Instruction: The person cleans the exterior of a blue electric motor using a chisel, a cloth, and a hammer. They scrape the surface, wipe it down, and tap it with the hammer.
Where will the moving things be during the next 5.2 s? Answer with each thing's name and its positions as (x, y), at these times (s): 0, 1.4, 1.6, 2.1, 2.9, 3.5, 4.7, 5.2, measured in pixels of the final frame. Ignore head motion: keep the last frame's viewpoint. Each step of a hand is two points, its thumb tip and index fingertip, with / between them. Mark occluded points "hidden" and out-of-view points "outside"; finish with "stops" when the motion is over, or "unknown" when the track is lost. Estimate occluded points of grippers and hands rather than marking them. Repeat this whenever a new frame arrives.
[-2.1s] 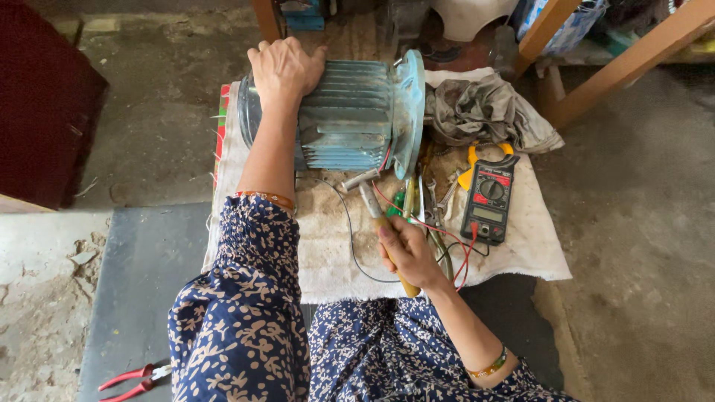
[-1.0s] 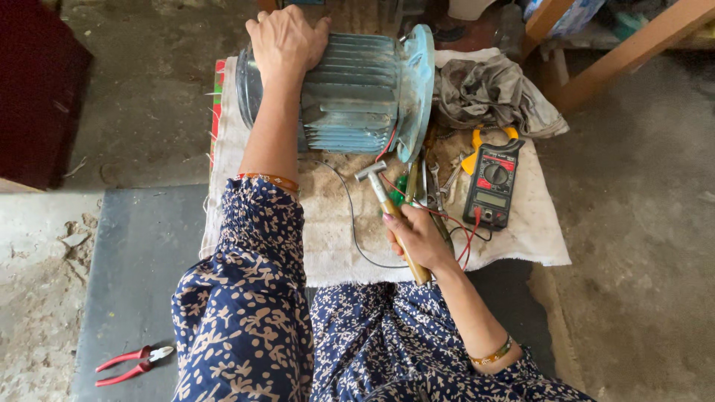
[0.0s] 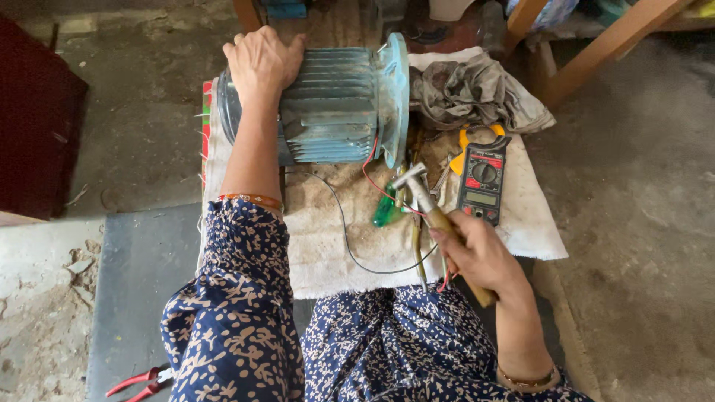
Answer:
wooden-handled hammer: (442, 228) (431, 174) stops
olive-yellow handled screwdriver: (394, 182) (394, 182) (394, 182) (394, 182) (396, 188) (341, 165) (319, 132) (320, 132)
left hand: (303, 35)/(267, 42) (299, 40)/(265, 45) (299, 38)/(266, 44) (302, 38)/(269, 45) (360, 168)/(349, 164) (337, 173)/(330, 161) (321, 150)/(317, 130) (324, 146)/(319, 128)
right hand: (432, 234)/(436, 240) (405, 193)/(409, 177) (382, 219)/(380, 208) (392, 226)/(372, 218) (392, 200)/(407, 182) (365, 19)/(383, 18) (361, 42)/(379, 52) (363, 43)/(380, 54)

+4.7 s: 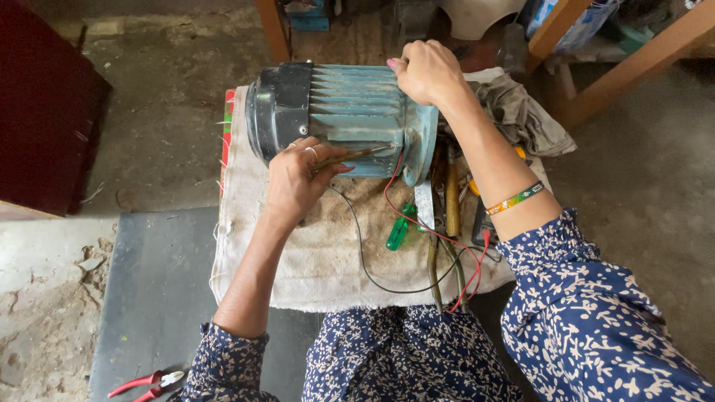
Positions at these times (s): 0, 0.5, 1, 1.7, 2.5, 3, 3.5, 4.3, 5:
left hand: (346, 169)/(343, 149) (350, 166)/(346, 148) (349, 162)/(347, 146) (336, 165)/(346, 143) (357, 157)/(342, 141) (358, 153)/(344, 145) (360, 164)/(346, 136) (358, 152)/(350, 146) (358, 158)/(345, 148)

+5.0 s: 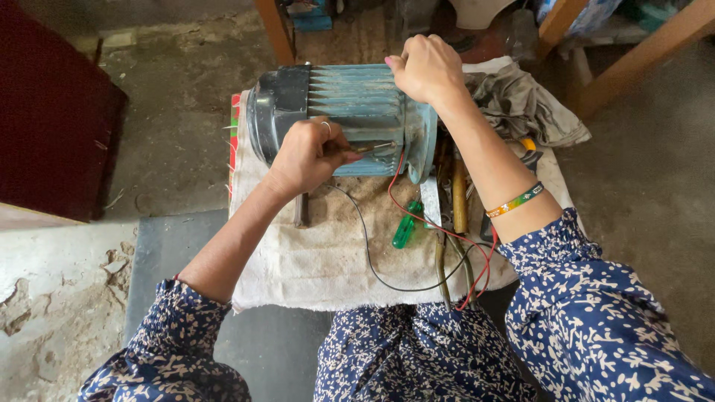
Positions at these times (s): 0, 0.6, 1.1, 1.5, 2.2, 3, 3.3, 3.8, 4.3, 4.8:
red multimeter test lead: (433, 224) (433, 224) (433, 224) (460, 242) (474, 218) stops
left hand: (356, 158)/(342, 148) (361, 166)/(345, 158) (363, 160)/(346, 160) (364, 159)/(343, 160) (366, 161)/(345, 162) (341, 161)/(349, 143) stops
right hand: (388, 60)/(409, 68) (388, 59)/(409, 72) (413, 26)/(432, 16) (392, 187)/(405, 191) (502, 126)/(528, 126) (370, 59)/(402, 65) (368, 63)/(399, 70) (372, 64)/(401, 72) stops

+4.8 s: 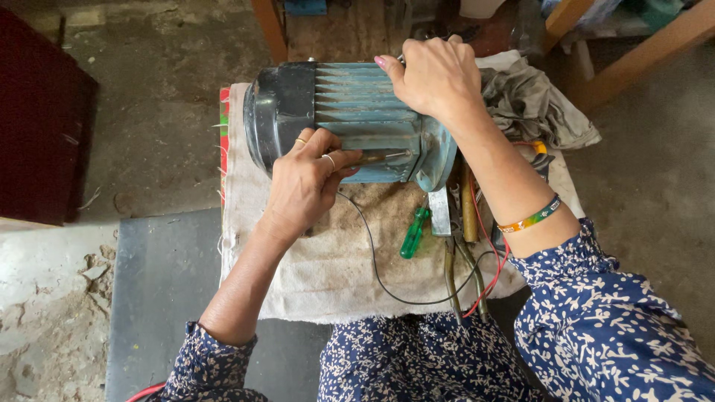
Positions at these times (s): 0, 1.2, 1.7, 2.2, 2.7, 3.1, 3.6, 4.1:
blue electric motor: (347, 122) (350, 122) (338, 125) (346, 123) (338, 121) (333, 113) (342, 119) (332, 115)
olive-yellow handled screwdriver: (365, 159) (369, 155) (308, 27) (328, 46) (326, 38) stops
left hand: (347, 170)/(358, 154) (374, 163)/(353, 154) (303, 23)/(279, 54) (328, 37)/(307, 58) (322, 28)/(303, 51) stops
right hand: (382, 59)/(416, 70) (380, 57)/(417, 72) (447, 87)/(421, 36) (422, 96)/(429, 71) (435, 140)/(434, 113) (425, 97)/(426, 107) (453, 145)/(451, 111) (439, 95)/(442, 131)

